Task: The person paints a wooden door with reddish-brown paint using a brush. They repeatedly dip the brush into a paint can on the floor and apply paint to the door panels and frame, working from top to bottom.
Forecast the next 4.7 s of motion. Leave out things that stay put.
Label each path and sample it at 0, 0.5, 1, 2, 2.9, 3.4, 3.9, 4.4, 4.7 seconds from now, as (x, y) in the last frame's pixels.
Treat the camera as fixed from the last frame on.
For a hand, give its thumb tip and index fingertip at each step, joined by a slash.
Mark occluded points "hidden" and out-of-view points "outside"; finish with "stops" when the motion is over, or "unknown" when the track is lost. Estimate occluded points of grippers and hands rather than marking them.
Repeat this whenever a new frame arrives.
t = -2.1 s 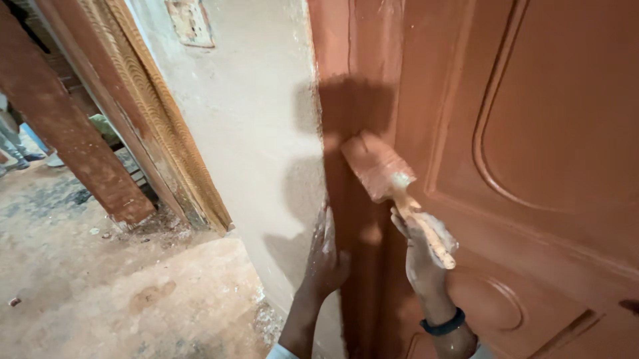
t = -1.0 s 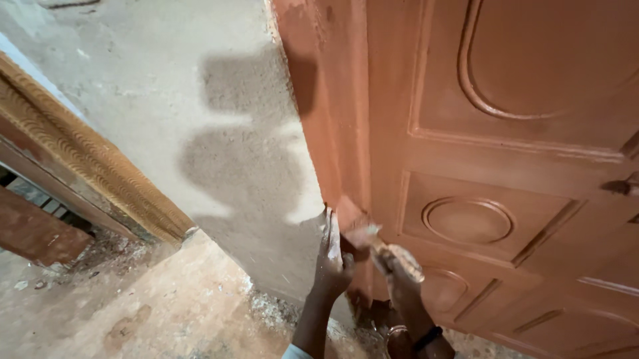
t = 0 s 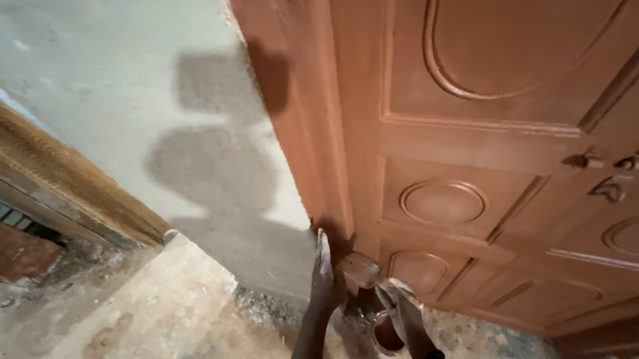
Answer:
paintbrush with wooden handle: (373, 277) (437, 329) (397, 330) (378, 292) (360, 288) (358, 269) (357, 284) (358, 258) (353, 254)
left hand: (336, 266)/(324, 231) (373, 339)/(375, 307) (385, 350)/(384, 321) (353, 310)/(330, 295) (344, 301)/(332, 286) (351, 299)/(335, 290) (345, 297)/(332, 283) (344, 289)/(336, 278) (339, 285)/(327, 273)
right hand: (391, 281)/(383, 273) (446, 334)/(444, 325) (393, 334)/(394, 325) (397, 299)/(396, 296) (372, 300)/(370, 288) (372, 275)/(370, 270) (371, 283)/(367, 282) (375, 265)/(373, 261) (374, 261)/(371, 256)

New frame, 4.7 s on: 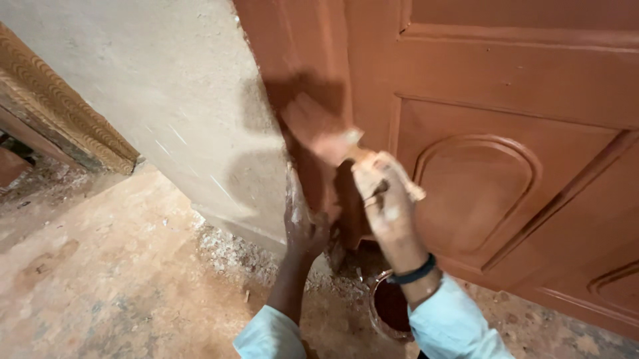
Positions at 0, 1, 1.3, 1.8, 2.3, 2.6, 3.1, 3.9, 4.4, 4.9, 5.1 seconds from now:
paintbrush with wooden handle: (349, 149) (355, 245) (365, 249) (351, 216) (351, 235) (363, 210) (361, 241) (364, 241) (364, 225) (358, 233) (354, 249)
left hand: (321, 208)/(302, 183) (323, 232)/(323, 202) (321, 229)/(322, 204) (318, 235)/(319, 207) (314, 238)/(318, 205) (320, 225)/(320, 204) (334, 231)/(331, 208) (332, 235)/(336, 210) (335, 231)/(327, 206) (317, 228)/(313, 201) (321, 227)/(318, 200)
right hand: (385, 163)/(380, 156) (383, 254)/(373, 247) (373, 256)/(368, 253) (363, 218)/(358, 212) (367, 227)/(361, 220) (387, 217)/(384, 210) (374, 233)/(368, 228) (386, 236)/(379, 232) (387, 229)/(383, 221) (374, 242)/(371, 234) (371, 254)/(365, 246)

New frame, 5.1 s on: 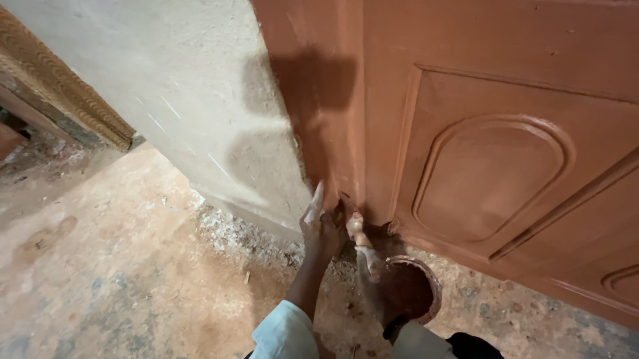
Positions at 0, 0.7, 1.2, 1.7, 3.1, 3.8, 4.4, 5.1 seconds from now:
paintbrush with wooden handle: (358, 234) (354, 245) (375, 190) (372, 227) (416, 281) (445, 311) (433, 327) (353, 247)
left hand: (324, 211)/(321, 182) (318, 204)/(316, 179) (319, 210)/(312, 198) (320, 204)/(314, 181) (390, 260)/(397, 246) (364, 252)/(370, 238) (370, 262)/(383, 255) (318, 235)/(322, 235)
right hand: (376, 240)/(371, 232) (362, 231)/(354, 228) (399, 207)/(397, 197) (390, 220)/(381, 214) (413, 287)/(411, 282) (495, 343)/(474, 322) (448, 354)/(438, 356) (348, 246)/(346, 262)

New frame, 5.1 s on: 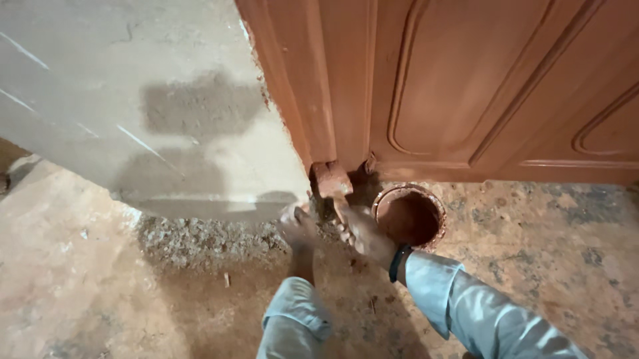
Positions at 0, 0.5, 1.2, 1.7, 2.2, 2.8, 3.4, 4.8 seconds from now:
paintbrush with wooden handle: (338, 195) (340, 178) (336, 206) (333, 187) (337, 192) (331, 193) (327, 151) (326, 136)
left hand: (296, 196)/(300, 196) (314, 157)/(319, 126) (311, 134)/(322, 121) (317, 135)/(322, 122) (328, 138)/(330, 131) (316, 127)/(323, 111) (282, 121)/(290, 87) (273, 108)/(271, 76)
right hand: (333, 197)/(336, 214) (341, 197)/(337, 206) (333, 213)/(332, 216) (331, 200)/(329, 214) (329, 196)/(328, 210) (325, 201)/(325, 212) (333, 179)/(327, 189) (341, 159)/(338, 158)

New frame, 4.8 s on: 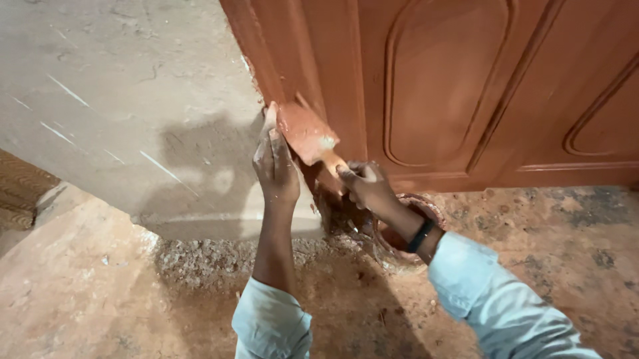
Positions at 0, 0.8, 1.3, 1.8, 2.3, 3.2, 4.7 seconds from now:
paintbrush with wooden handle: (326, 152) (337, 139) (349, 178) (373, 188) (354, 135) (348, 183) outside
left hand: (273, 125)/(272, 100) (290, 129)/(290, 103) (308, 135)/(296, 113) (321, 140)/(310, 121) (310, 136)/(299, 115) (262, 162)/(267, 118) (251, 69)/(204, 27)
right hand: (341, 172)/(338, 172) (349, 170)/(354, 147) (347, 196)/(357, 172) (367, 203)/(382, 191) (362, 156)/(367, 143) (357, 200)/(354, 174) (328, 7)/outside

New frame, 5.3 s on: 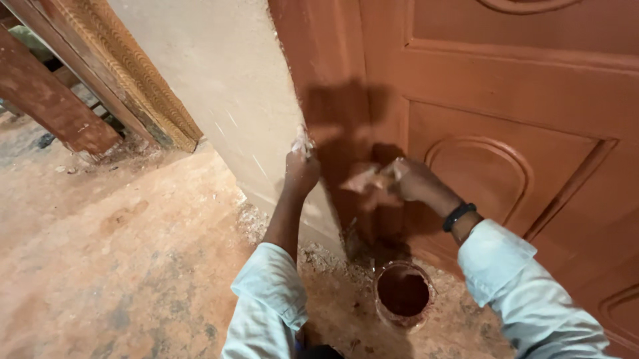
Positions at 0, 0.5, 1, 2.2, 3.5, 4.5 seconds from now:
paintbrush with wooden handle: (377, 177) (362, 68) (360, 166) (364, 156) (372, 146) (340, 82)
left hand: (316, 130)/(313, 115) (316, 132)/(320, 125) (312, 131)/(316, 123) (305, 139)/(296, 101) (310, 128)/(307, 82) (310, 120)/(297, 61)
right hand: (375, 183)/(373, 168) (367, 104)/(372, 72) (363, 168)/(367, 164) (388, 166)/(371, 152) (362, 144)/(375, 140) (353, 94)/(347, 81)

